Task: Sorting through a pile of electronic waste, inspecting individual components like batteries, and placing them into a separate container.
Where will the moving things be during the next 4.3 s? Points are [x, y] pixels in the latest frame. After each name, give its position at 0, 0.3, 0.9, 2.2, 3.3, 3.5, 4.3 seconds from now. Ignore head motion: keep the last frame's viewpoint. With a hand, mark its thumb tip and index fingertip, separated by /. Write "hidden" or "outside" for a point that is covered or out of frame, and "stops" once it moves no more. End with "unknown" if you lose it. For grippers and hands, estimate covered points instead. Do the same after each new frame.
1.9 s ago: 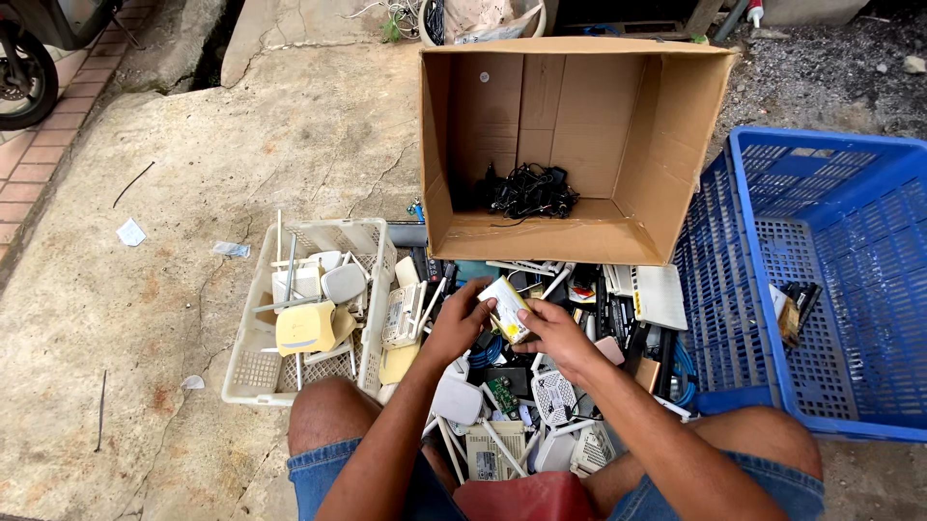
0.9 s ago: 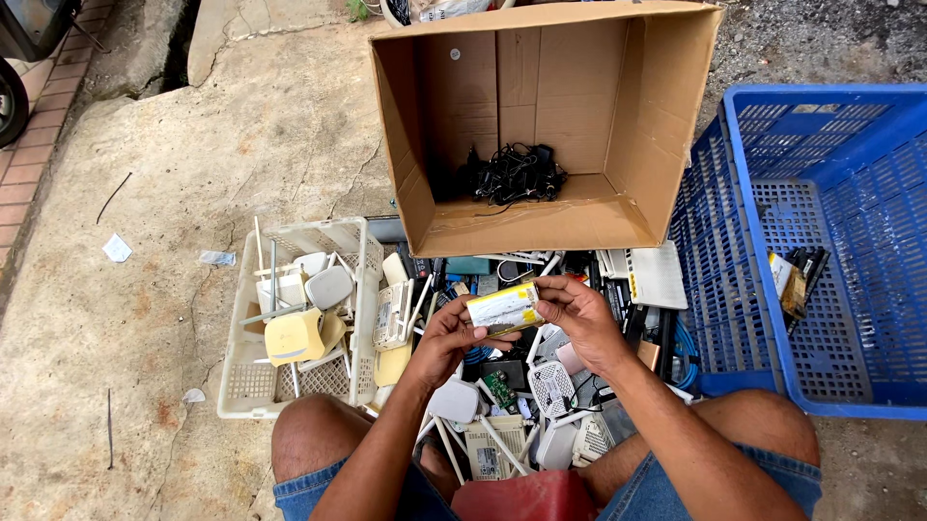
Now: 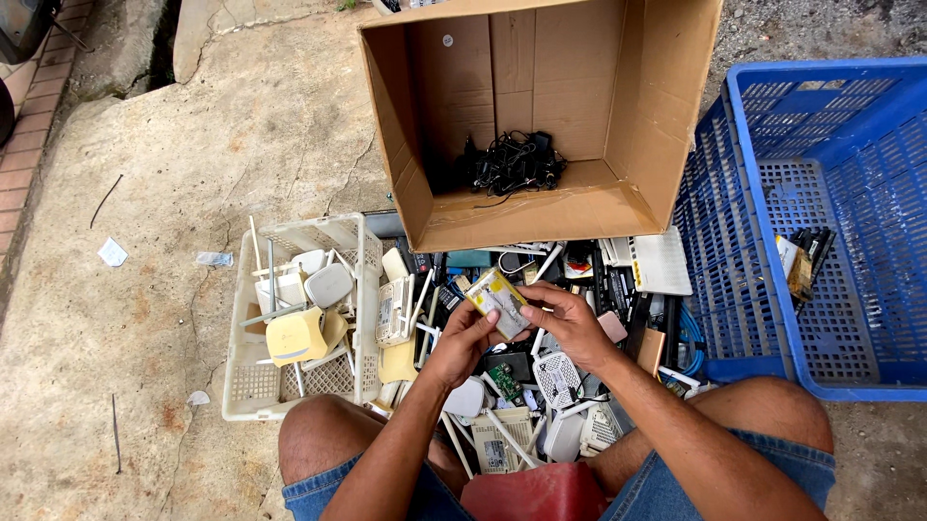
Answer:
left hand: [500, 314]/[507, 298] [475, 296]/[511, 300] [470, 297]/[503, 300] [457, 301]/[491, 302] [466, 294]/[489, 292] [466, 293]/[483, 276] [498, 327]/[491, 294]
right hand: [521, 309]/[513, 290] [525, 302]/[516, 290] [536, 295]/[526, 271] [526, 301]/[517, 275] [528, 303]/[515, 283] [513, 320]/[500, 301] [503, 331]/[504, 292]

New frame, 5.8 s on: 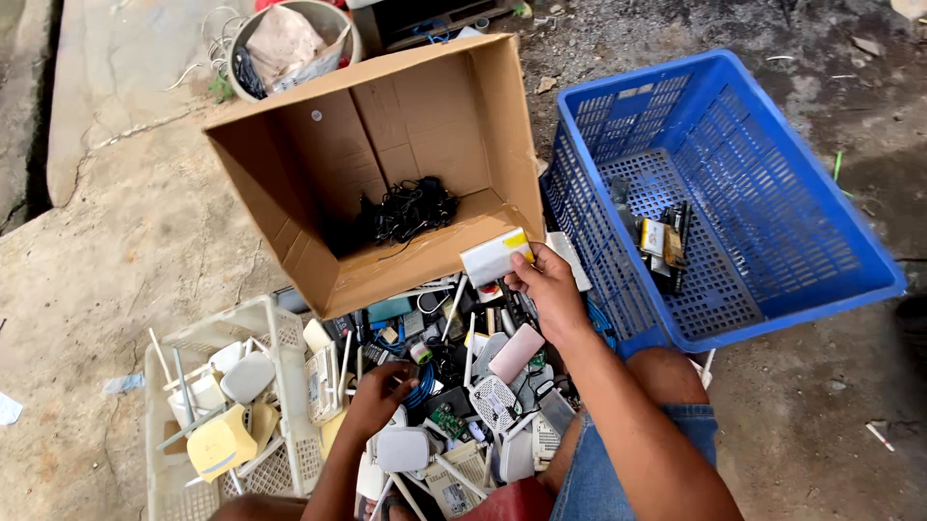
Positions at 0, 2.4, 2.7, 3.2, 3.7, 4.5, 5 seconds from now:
white and yellow battery pack: [497, 256] hidden [665, 245] stops
right hand: [512, 257]/[510, 247] [648, 228]/[649, 220] [647, 192]/[653, 182] [433, 322]/[441, 301] [396, 369]/[398, 351] [393, 349]/[404, 341] [405, 347]/[402, 340]

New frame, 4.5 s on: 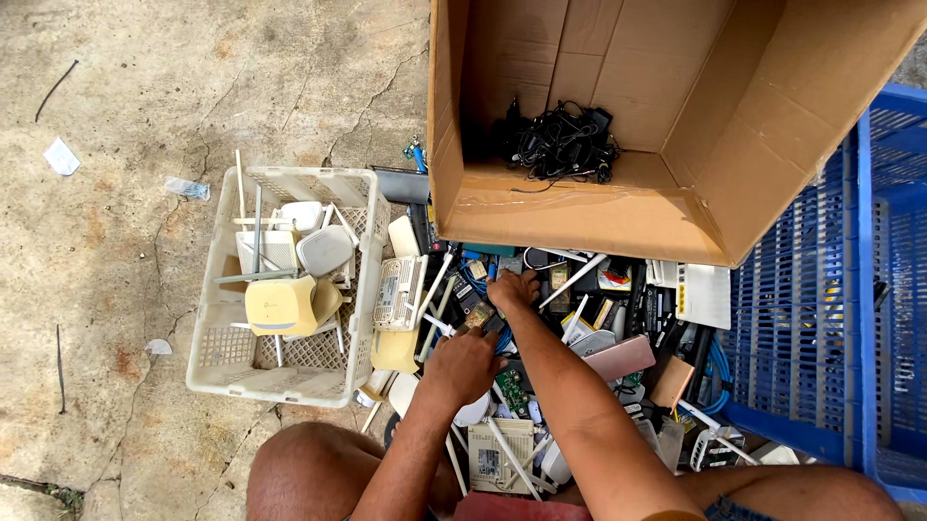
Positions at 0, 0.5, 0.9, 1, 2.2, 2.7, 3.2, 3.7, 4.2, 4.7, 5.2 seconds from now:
flat silver phone battery with black edge: [510, 266] [503, 271] [564, 331] [584, 350] [633, 413] [619, 389] [625, 389] [629, 389] stops
left hand: [503, 357]/[495, 338] [498, 341]/[504, 327] [549, 333]/[538, 289] [571, 355]/[560, 304] [608, 459]/[617, 375] [593, 429]/[605, 358] [593, 424]/[607, 355] [598, 427]/[614, 361] [605, 429]/[624, 378] stops
right hand: [490, 276]/[501, 272] [508, 282]/[506, 273] [584, 349]/[590, 335] [602, 369]/[613, 348] [645, 442]/[667, 349] [635, 423]/[647, 338] [638, 424]/[633, 382] [641, 422]/[638, 380] [639, 417]/[640, 378] [645, 422]/[642, 380] [661, 393]/[635, 349]

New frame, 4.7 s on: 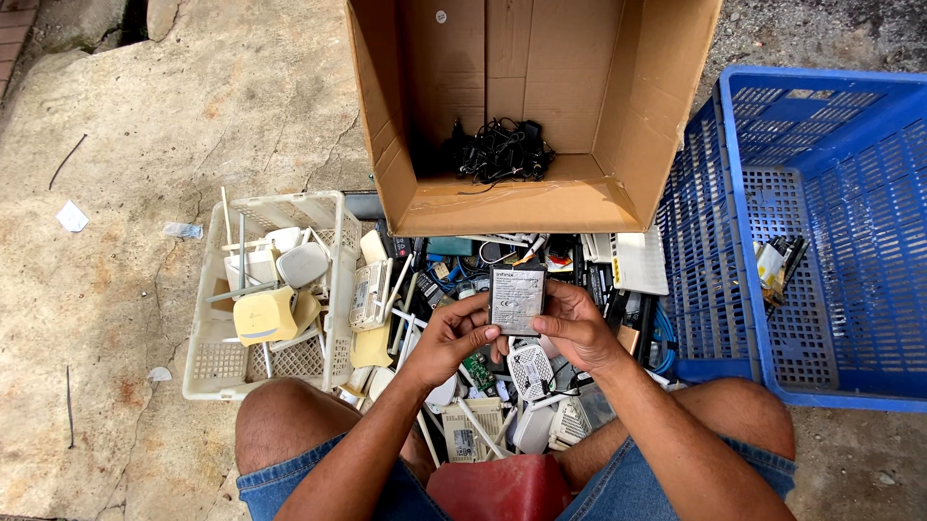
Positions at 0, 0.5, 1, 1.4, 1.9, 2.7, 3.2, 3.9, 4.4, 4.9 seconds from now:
flat silver phone battery with black edge: [516, 301] [519, 304] [517, 317] [525, 303] [513, 296] [611, 271] [863, 309] [852, 287] [765, 262] [762, 261]
left hand: [497, 332]/[507, 295] [498, 330]/[503, 296] [504, 329]/[519, 317] [502, 321]/[511, 307] [496, 311]/[503, 295] [522, 336]/[527, 321] [470, 392]/[469, 375] [469, 391]/[463, 373] unknown
right hand: [529, 327]/[524, 296] [544, 307]/[525, 279] [528, 313]/[527, 287] [533, 297]/[529, 277] [541, 298]/[525, 285] [597, 288]/[595, 266] [799, 323]/[800, 296] [815, 296]/[822, 286] [745, 269]/[758, 264] [735, 279]/[745, 277]

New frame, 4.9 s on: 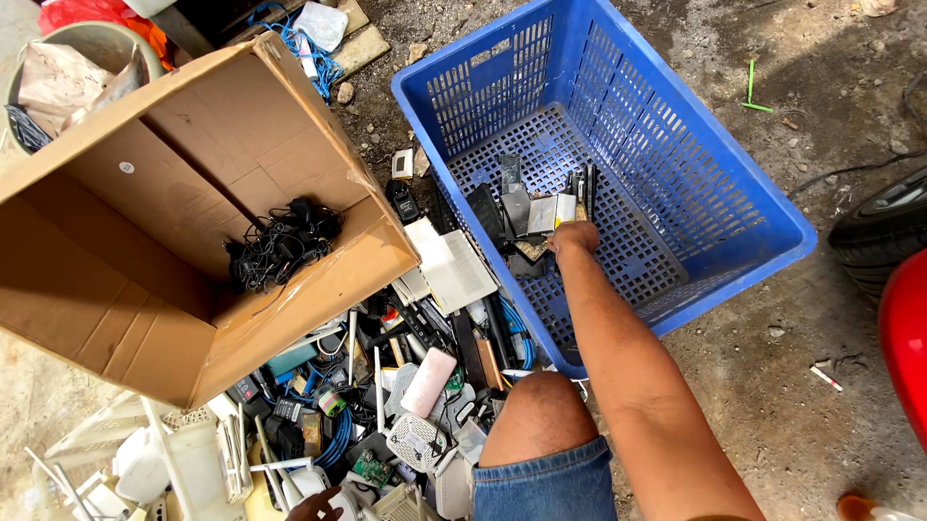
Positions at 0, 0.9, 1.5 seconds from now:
left hand: [353, 513]/[348, 485] outside/[190, 503] [144, 517]/[148, 495]
right hand: [549, 238]/[557, 230] [377, 337]/[374, 334] [305, 469]/[307, 461]

